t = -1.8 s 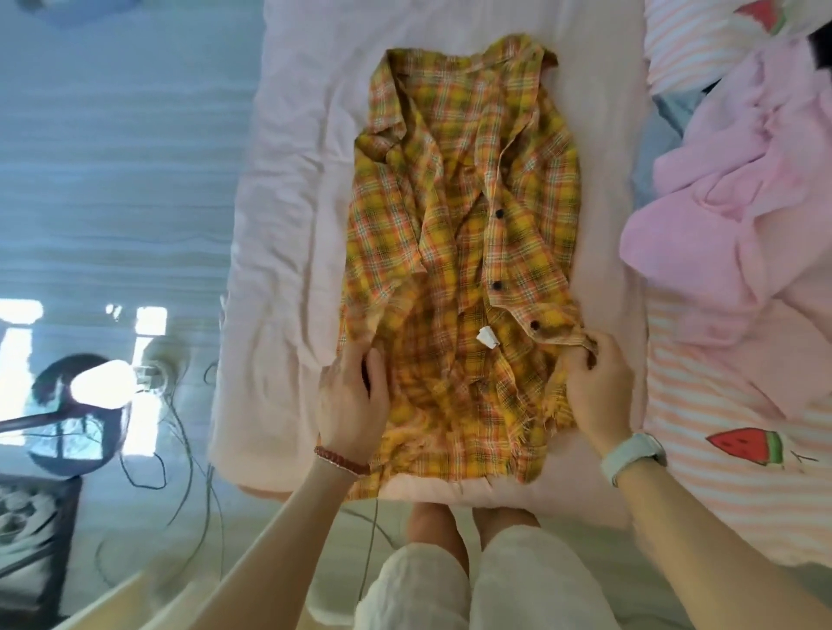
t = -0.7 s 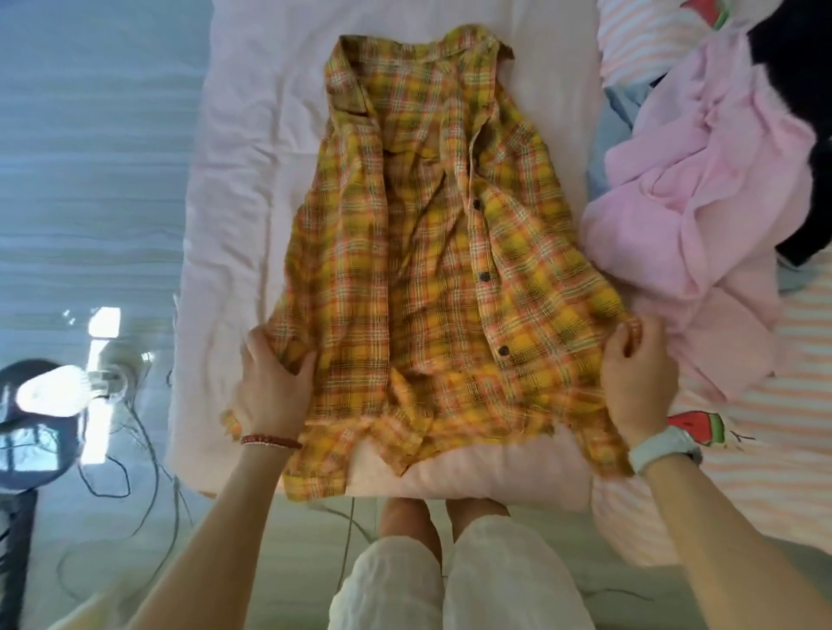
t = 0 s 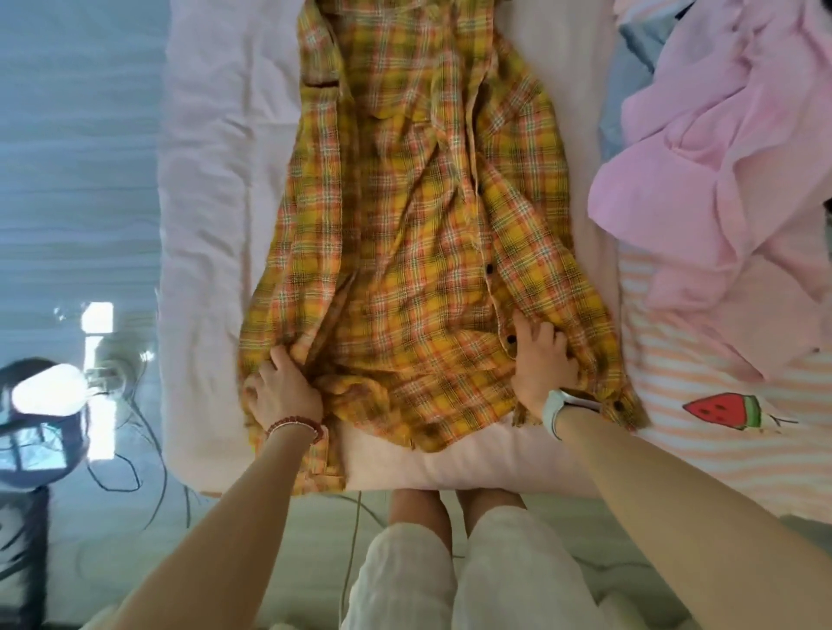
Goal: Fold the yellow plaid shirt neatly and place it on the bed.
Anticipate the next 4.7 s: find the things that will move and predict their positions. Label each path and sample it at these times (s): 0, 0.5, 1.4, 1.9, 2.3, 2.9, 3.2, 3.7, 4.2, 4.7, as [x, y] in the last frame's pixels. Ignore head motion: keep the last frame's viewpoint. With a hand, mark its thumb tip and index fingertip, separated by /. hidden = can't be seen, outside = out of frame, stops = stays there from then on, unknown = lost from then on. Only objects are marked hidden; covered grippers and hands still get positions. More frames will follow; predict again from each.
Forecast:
yellow plaid shirt: [416, 234] [411, 239] [422, 247] [417, 253] [417, 259] [419, 255] [442, 230] [485, 209] [445, 235] [433, 231]
left hand: [297, 385]/[275, 357] [340, 348]/[342, 296] [333, 374]/[327, 391] [317, 419]/[318, 452] [358, 380]/[342, 355] [492, 307]/[483, 267] [557, 250]/[546, 201] [734, 83]/[728, 61] [448, 313]/[440, 317] [379, 305]/[390, 330]
right hand: [519, 364]/[520, 306] [528, 354]/[525, 339] [518, 349]/[532, 338] [529, 359]/[525, 373] [478, 367]/[476, 342] [553, 323]/[569, 320] [708, 230]/[690, 232] outside [529, 339]/[533, 324] [494, 340]/[493, 358]

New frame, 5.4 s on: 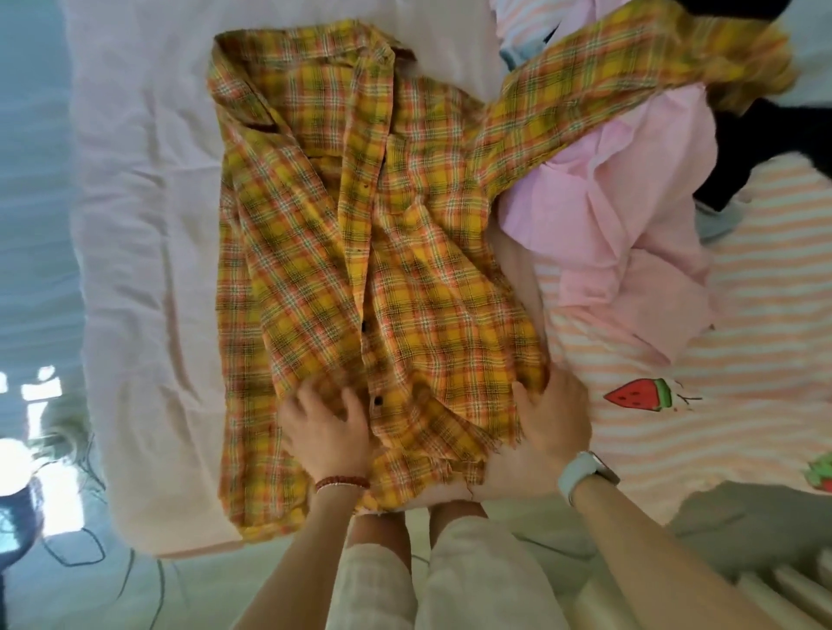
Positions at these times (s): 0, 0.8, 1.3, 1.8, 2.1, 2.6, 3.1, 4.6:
yellow plaid shirt: [377, 266] [269, 308] [325, 287] [336, 295] [328, 289] [309, 281] [320, 259] [360, 260]
left hand: [348, 385]/[312, 379] [80, 413]/[8, 407] [332, 410]/[310, 408] [324, 444]/[316, 438] [215, 385]/[187, 377] [177, 162]/[185, 179] [212, 103]/[218, 94] [372, 117]/[339, 74]
right hand: [516, 377]/[544, 369] [456, 366]/[445, 369] [520, 406]/[520, 400] [472, 428]/[475, 390] [297, 370]/[296, 345] [202, 278]/[223, 273] [296, 273]/[314, 269] [286, 258]/[284, 236]

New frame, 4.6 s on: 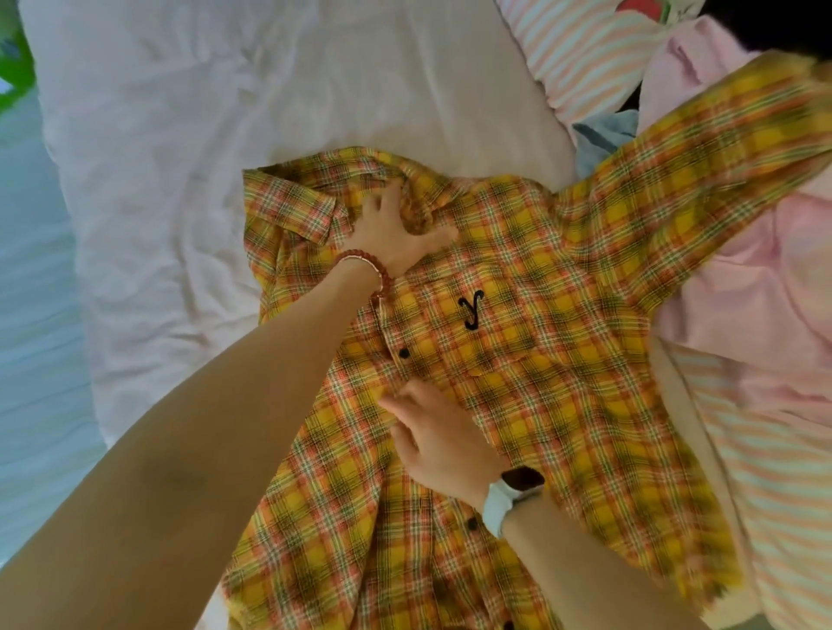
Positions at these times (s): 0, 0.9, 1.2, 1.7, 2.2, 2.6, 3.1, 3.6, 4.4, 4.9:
yellow plaid shirt: [474, 396] [457, 419] [453, 446] [450, 467] [453, 449] [462, 483] [443, 473] [411, 485] [425, 467] [385, 490]
left hand: [454, 226]/[397, 183] [289, 525]/[215, 513] [259, 562]/[246, 567] outside outside outside outside outside [149, 602]/[156, 604] outside
right hand: [388, 415]/[374, 384] [383, 610]/[390, 621] [485, 607]/[493, 573] outside outside outside outside/[389, 572] [391, 600]/[396, 555] [371, 550]/[376, 510] [266, 570]/[268, 507]

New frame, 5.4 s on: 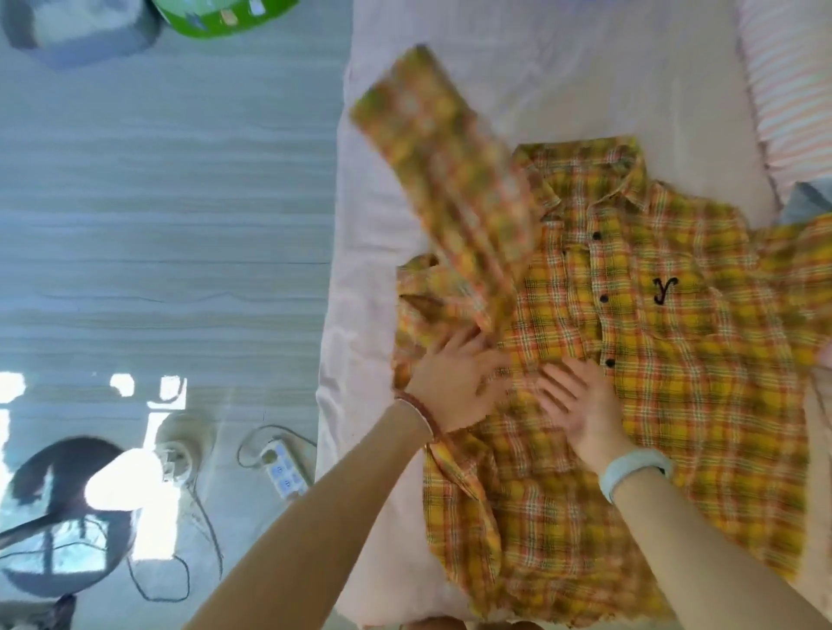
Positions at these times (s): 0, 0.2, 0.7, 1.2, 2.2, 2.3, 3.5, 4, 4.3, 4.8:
yellow plaid shirt: [611, 377] [609, 380] [603, 374] [613, 360] [620, 374] [617, 372] [619, 402] [692, 371] [692, 350] outside
left hand: [507, 373]/[509, 359] [502, 395]/[504, 396] [427, 287]/[439, 268] [499, 228]/[471, 231] [474, 464]/[426, 425] [493, 480]/[436, 467] [524, 494]/[508, 467] outside outside [724, 163]/[714, 234]
right hand: [575, 358]/[556, 358] [613, 379]/[606, 372] [640, 315]/[630, 320] [763, 307]/[752, 318] [607, 415]/[618, 389] [596, 458]/[613, 436] [635, 526]/[613, 490] outside outside outside

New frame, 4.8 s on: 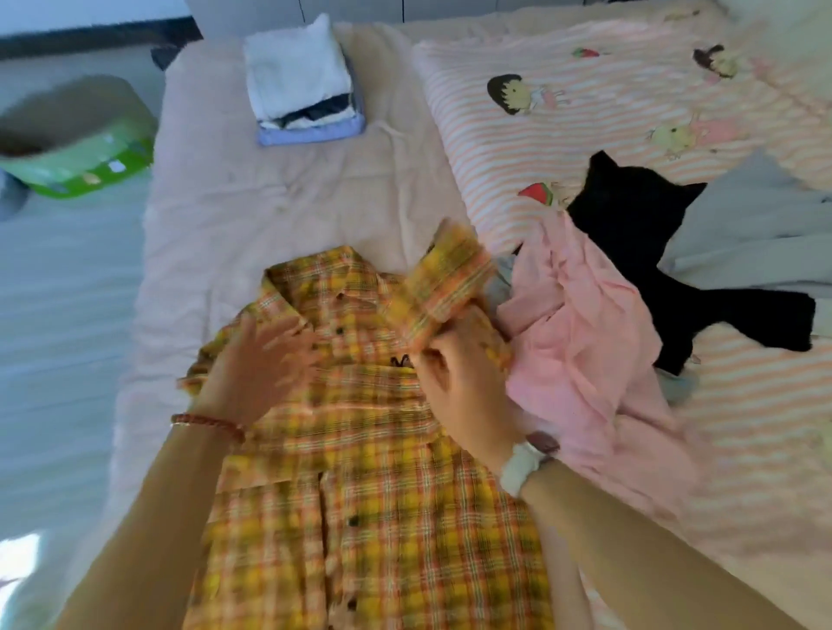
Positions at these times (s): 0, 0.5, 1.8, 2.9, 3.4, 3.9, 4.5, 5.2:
yellow plaid shirt: [358, 448] [335, 478] [341, 451] [334, 425] [317, 547] [327, 568] [329, 553] [338, 563]
left hand: [247, 298]/[323, 336] [280, 452]/[281, 451] [256, 399]/[244, 379] [259, 297]/[248, 313] [237, 513]/[248, 497] [212, 485]/[207, 465] [130, 497]/[135, 484] [238, 485]/[233, 473]
right hand: [410, 351]/[418, 349] [393, 444]/[382, 407] [410, 371]/[409, 345] [359, 293]/[379, 292] [408, 484]/[429, 489] [411, 517]/[412, 507] [374, 444]/[374, 413] [437, 439]/[437, 411]

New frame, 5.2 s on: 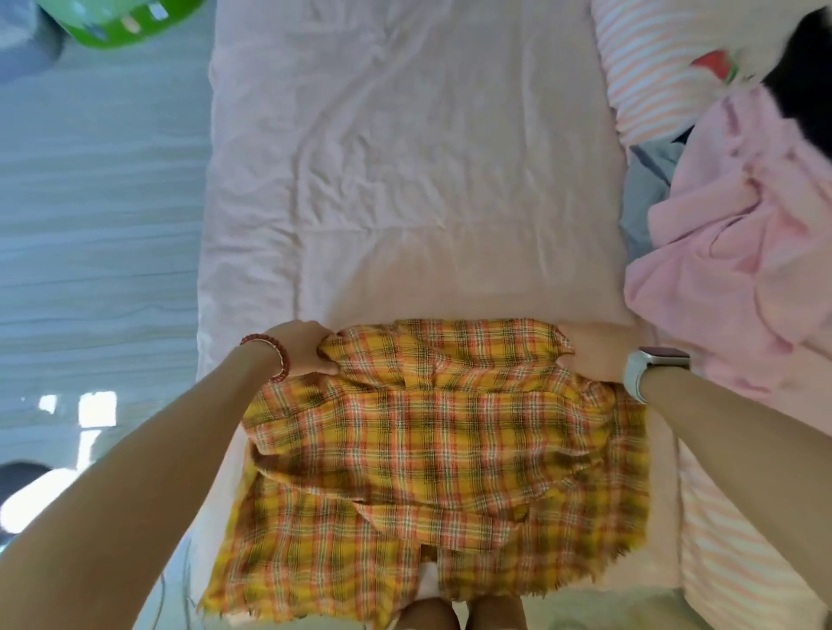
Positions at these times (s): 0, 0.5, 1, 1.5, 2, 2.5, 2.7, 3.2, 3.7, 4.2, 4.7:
yellow plaid shirt: [442, 455] [456, 347] [437, 375] [428, 370] [419, 372] [388, 369] [334, 368] [313, 368] [315, 362] [336, 362] [335, 367]
left hand: [342, 369]/[332, 356] [291, 287]/[303, 259] [314, 390]/[301, 364] [255, 352]/[236, 345] [485, 387]/[462, 338] [361, 342]/[374, 339] [224, 370]/[263, 368] [262, 365]/[267, 370] [261, 342]/[245, 309] [410, 286]/[398, 293] [400, 285]/[399, 273]
right hand: [551, 350]/[549, 321] [610, 284]/[607, 246] [542, 407]/[535, 387] [524, 349]/[526, 315] [576, 356]/[594, 350] [426, 336]/[424, 297] [279, 347]/[287, 304] [401, 392]/[391, 368] [420, 418]/[426, 394] [428, 417]/[421, 418] [432, 467]/[425, 465]

